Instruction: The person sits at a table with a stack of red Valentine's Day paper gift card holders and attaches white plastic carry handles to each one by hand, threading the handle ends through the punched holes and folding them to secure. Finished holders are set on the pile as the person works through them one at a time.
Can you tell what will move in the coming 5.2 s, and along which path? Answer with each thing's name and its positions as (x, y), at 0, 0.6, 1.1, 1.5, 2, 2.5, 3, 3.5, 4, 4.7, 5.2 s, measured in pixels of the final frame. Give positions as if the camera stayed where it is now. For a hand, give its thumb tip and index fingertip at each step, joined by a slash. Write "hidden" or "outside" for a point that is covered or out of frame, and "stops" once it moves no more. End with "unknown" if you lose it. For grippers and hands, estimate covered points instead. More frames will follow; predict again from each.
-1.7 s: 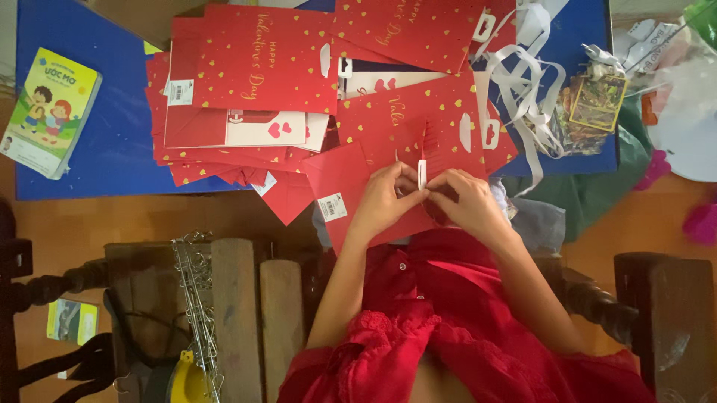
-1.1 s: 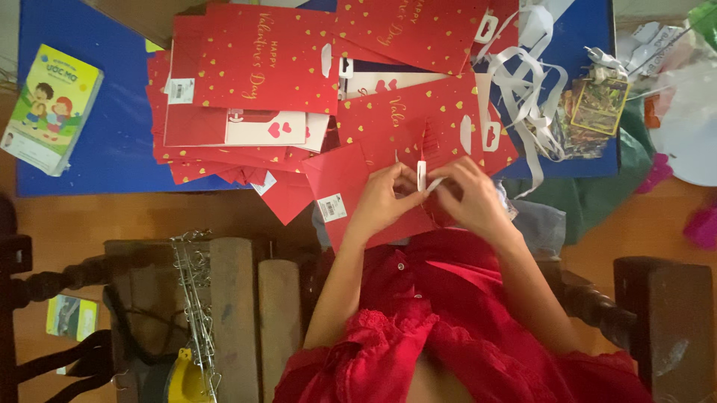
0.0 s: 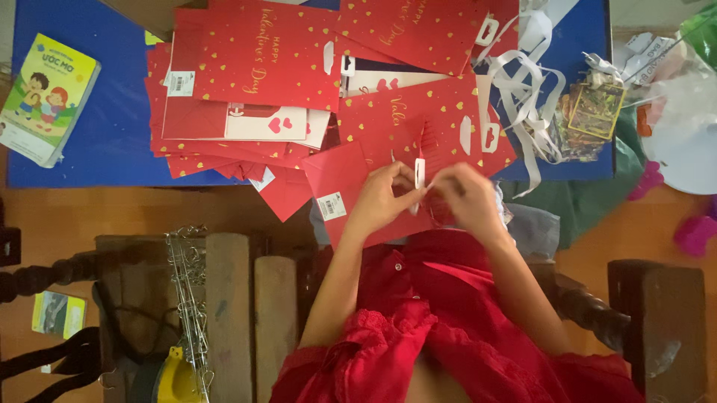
red Valentine's paper gift bag: (376, 189) (376, 189) (379, 191) (380, 186) (383, 188) (382, 188) (379, 194) (378, 198) (379, 199) (384, 191) (502, 92)
white ribbon handle: (430, 187) (435, 183) (445, 190) (453, 183) (465, 183) (460, 188) (456, 206) (457, 207) (536, 151) hidden hidden
left hand: (424, 191)/(412, 184) (424, 191)/(412, 184) (426, 195)/(415, 186) (426, 191)/(415, 183) (431, 200)/(422, 188) (427, 202)/(426, 195) (425, 207)/(420, 196) (433, 202)/(422, 192) (425, 201)/(416, 189) (426, 193)/(422, 183) (418, 180)/(417, 174)
right hand: (441, 182)/(438, 179) (445, 179)/(445, 175) (435, 196)/(435, 186) (438, 196)/(435, 182) (447, 182)/(450, 176) (443, 189)/(439, 179) (444, 202)/(426, 186) (455, 207)/(427, 189) (547, 106)/(539, 103) (438, 229)/(446, 191) (565, 120)/(582, 91)

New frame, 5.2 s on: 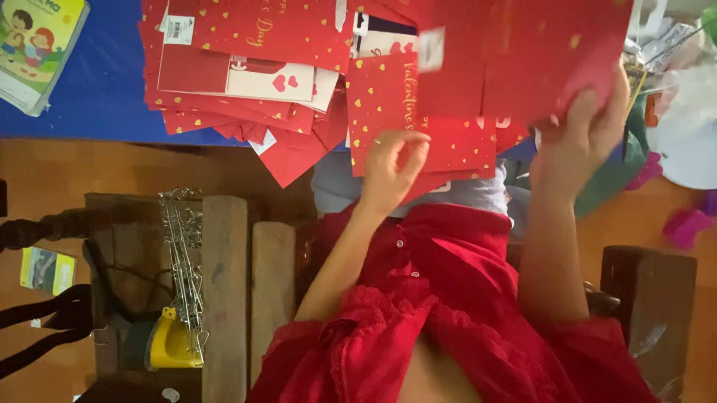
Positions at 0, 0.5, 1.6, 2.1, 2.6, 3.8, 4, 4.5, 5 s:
red Valentine's paper gift bag: (521, 56) (475, 3) stops
red Valentine's paper gift bag: (417, 123) (423, 105) (408, 129) (405, 132) stops
white ribbon handle: (479, 109) (479, 109) (450, 144) (447, 148) (440, 157) (437, 135) (439, 133) (427, 126) (412, 122)
left hand: (423, 147)/(422, 141) (455, 172)/(449, 124) (449, 136)/(439, 134) (452, 142)/(444, 139) (437, 154)/(433, 157) (437, 119)/(431, 112) (459, 136)/(450, 114) (453, 127)/(439, 105) (435, 115)/(433, 114)
right hand: (582, 91)/(604, 61) (514, 105)/(512, 88) (462, 162)/(464, 153) (463, 147)/(460, 137) (458, 146)/(457, 138) (473, 131)/(469, 128) (473, 130)/(470, 127) (471, 135)/(467, 133) (470, 139)/(466, 131)

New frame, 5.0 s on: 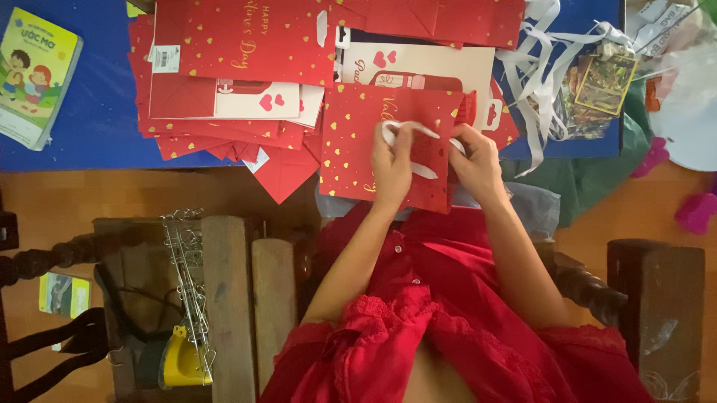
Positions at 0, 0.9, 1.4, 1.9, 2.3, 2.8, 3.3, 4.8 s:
white ribbon handle: (394, 132) (402, 116) (421, 138) (416, 135) (419, 136) (415, 132) (404, 129) (383, 120)
left hand: (411, 126)/(410, 125) (429, 139)/(423, 124) (439, 143)/(434, 131) (433, 143)/(435, 131) (432, 140)/(435, 126) (425, 136)/(428, 125) (413, 137)/(419, 126) (454, 181)/(429, 180)
right hand: (449, 145)/(445, 138) (452, 138)/(449, 130) (457, 132)/(456, 131) (461, 133)/(460, 130) (454, 137)/(455, 134) (450, 135)/(452, 132) (440, 142)/(442, 137) (452, 186)/(449, 171)

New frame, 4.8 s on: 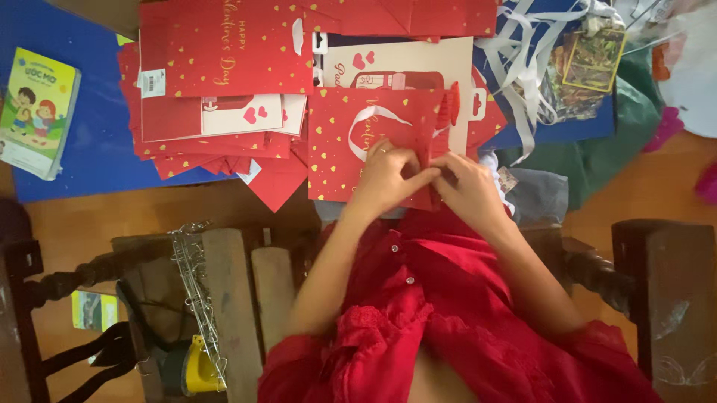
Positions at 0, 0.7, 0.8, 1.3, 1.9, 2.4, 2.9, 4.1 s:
red Valentine's paper gift bag: (376, 146) (364, 137) (360, 133) (354, 127) (348, 116) (349, 119) (346, 123) (351, 126)
white ribbon handle: (361, 120) (354, 111) (356, 116) (351, 107) (349, 113) (391, 138) (404, 138) (413, 151)
left hand: (436, 175)/(413, 175) (412, 155)/(399, 156) (407, 153)/(394, 154) (391, 146)/(377, 149) (376, 135)/(371, 136) (378, 137)/(376, 137) (381, 144)/(377, 143) (384, 147)/(384, 136)
right hand: (436, 179)/(432, 164) (428, 157)/(429, 152) (443, 140)/(443, 137) (398, 157)/(397, 145) (383, 151)/(385, 136) (398, 136)/(403, 133) (401, 147)/(404, 141) (397, 151)/(399, 143)

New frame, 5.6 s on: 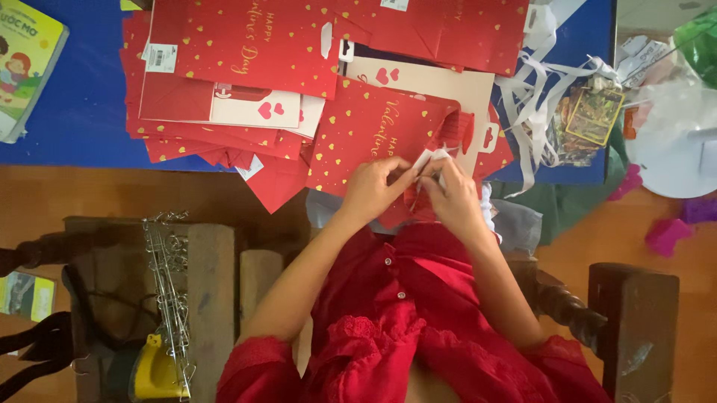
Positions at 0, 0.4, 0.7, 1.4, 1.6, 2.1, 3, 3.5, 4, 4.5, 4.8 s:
red Valentine's paper gift bag: (382, 149) (384, 149) (384, 148) (386, 148) (386, 148) (386, 148) (383, 151) (391, 171) (389, 163) (376, 174) (375, 171)
white ribbon handle: (439, 163) (436, 165) (435, 165) (443, 165) (444, 166) (441, 170) (504, 129) hidden hidden hidden hidden
white ribbon handle: hidden hidden hidden hidden hidden hidden hidden hidden (466, 154) (423, 157) (426, 168)
left hand: (415, 174)/(410, 173) (410, 181)/(408, 181) (404, 183)/(405, 177) (408, 172)/(402, 174) (408, 176)/(402, 177) (413, 178)/(409, 173) (411, 179)/(413, 169) (408, 198)/(411, 181) (434, 206)/(435, 198) (420, 172)/(413, 166) (419, 178)/(414, 178)
right hand: (422, 180)/(429, 172) (420, 186)/(426, 178) (420, 186)/(425, 177) (425, 189)/(430, 176) (425, 187)/(431, 176) (432, 182)/(428, 177) (498, 150)/(504, 121) (457, 190)/(448, 177) (460, 170)/(463, 181) (433, 189)/(427, 184) (443, 167)/(443, 143)

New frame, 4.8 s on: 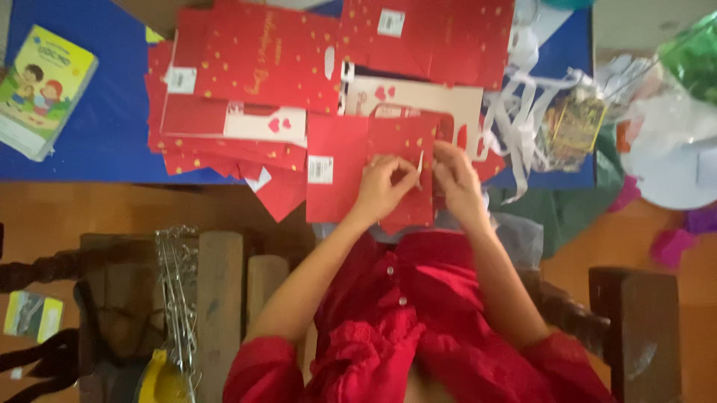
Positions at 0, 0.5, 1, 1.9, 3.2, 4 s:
white ribbon handle: (420, 166) (414, 159) (406, 175) (406, 187) (390, 168) (388, 174)
left hand: (414, 175)/(410, 176) (417, 168)/(407, 168) (407, 162)/(401, 166) (405, 155)/(410, 152) (384, 138)/(392, 138) (389, 146)/(394, 149)
right hand: (436, 165)/(435, 143) (427, 163)/(423, 149) (422, 157)/(426, 168) (419, 161)/(415, 160) stops

